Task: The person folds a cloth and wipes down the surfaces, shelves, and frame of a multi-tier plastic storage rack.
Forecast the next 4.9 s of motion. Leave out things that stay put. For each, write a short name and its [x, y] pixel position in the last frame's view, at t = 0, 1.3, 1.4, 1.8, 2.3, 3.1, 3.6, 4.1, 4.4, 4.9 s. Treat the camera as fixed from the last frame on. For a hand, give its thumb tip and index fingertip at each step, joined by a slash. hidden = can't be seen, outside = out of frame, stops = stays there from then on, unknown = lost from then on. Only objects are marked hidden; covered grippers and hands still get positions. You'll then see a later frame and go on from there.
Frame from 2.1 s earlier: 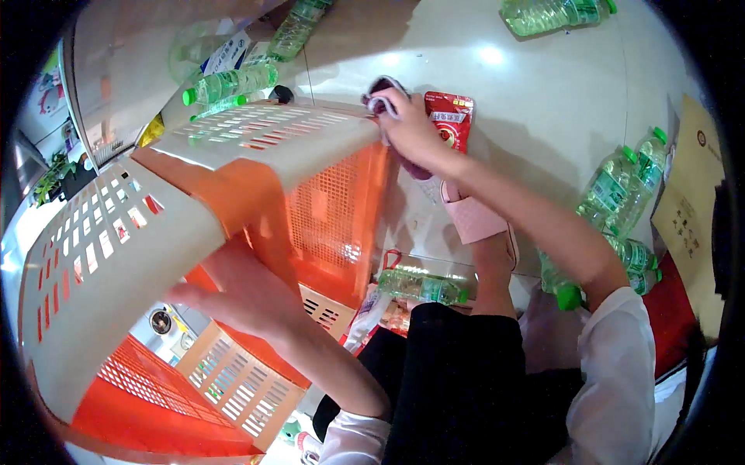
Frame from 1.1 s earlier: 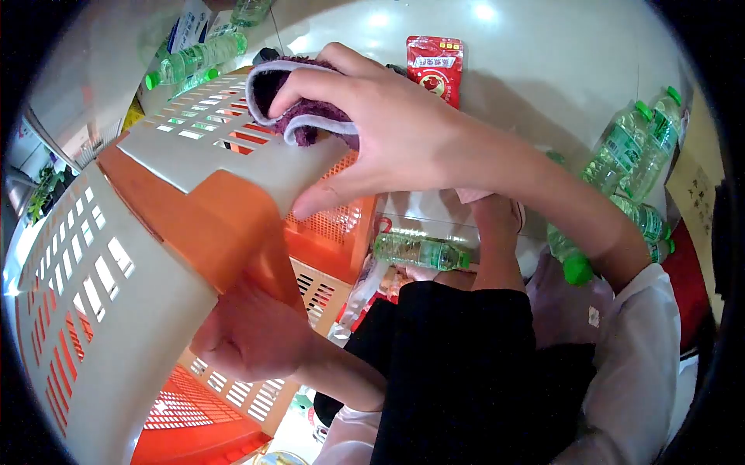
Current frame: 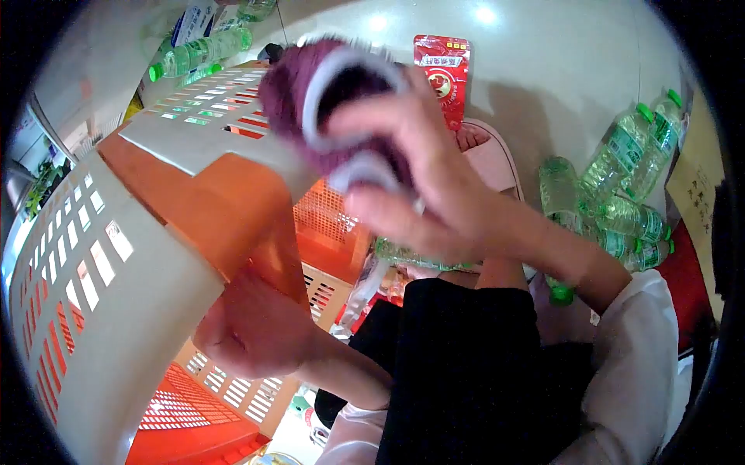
purple cloth with grey trim: [332, 114] [442, 125] [447, 104] [389, 106] [390, 180] [456, 149] [456, 196] [380, 81] [228, 138] [335, 70]
left hand: [200, 299]/[192, 286] [194, 284]/[173, 240] [188, 287]/[168, 228] [196, 293]/[174, 236] [205, 310]/[178, 294] [444, 212]/[411, 176] [445, 203]/[423, 169] [219, 275]/[224, 262] [217, 257]/[208, 235] [232, 262]/[230, 251]
right hand: [346, 205]/[332, 123] [453, 95]/[434, 80] [447, 98]/[438, 73] [389, 146]/[386, 98] [398, 200]/[382, 155] [487, 157]/[455, 115] [453, 229]/[439, 168] [372, 97]/[384, 81] [250, 190]/[258, 140] [322, 84]/[349, 79]

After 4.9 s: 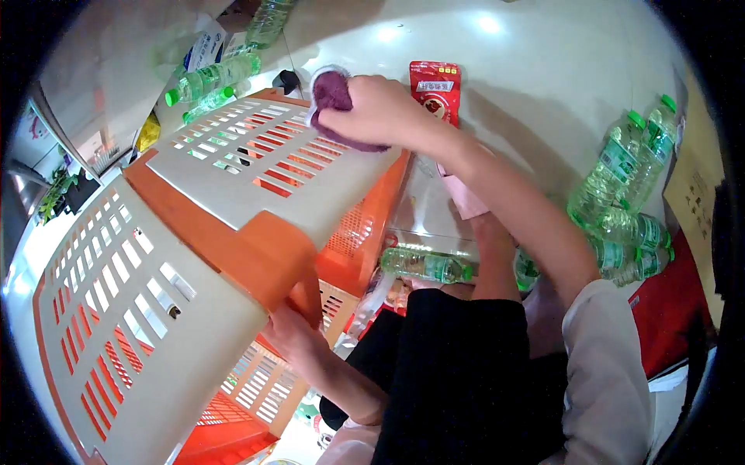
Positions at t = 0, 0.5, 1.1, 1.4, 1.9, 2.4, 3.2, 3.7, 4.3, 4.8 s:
purple cloth with grey trim: [335, 107] [152, 164] [313, 87] [256, 97] [112, 192] [165, 180] [241, 231] [199, 218] [326, 39] [297, 92]
left hand: [250, 277]/[248, 267] [269, 290]/[258, 280] [293, 299]/[271, 289] unknown
right hand: [324, 121]/[349, 114] [168, 196]/[168, 158] [297, 91]/[315, 76] [246, 104]/[255, 90] [136, 208]/[128, 205] [219, 196]/[193, 207] [293, 244]/[238, 262] [247, 224]/[212, 239] [334, 56]/[309, 47] [297, 97]/[288, 97]

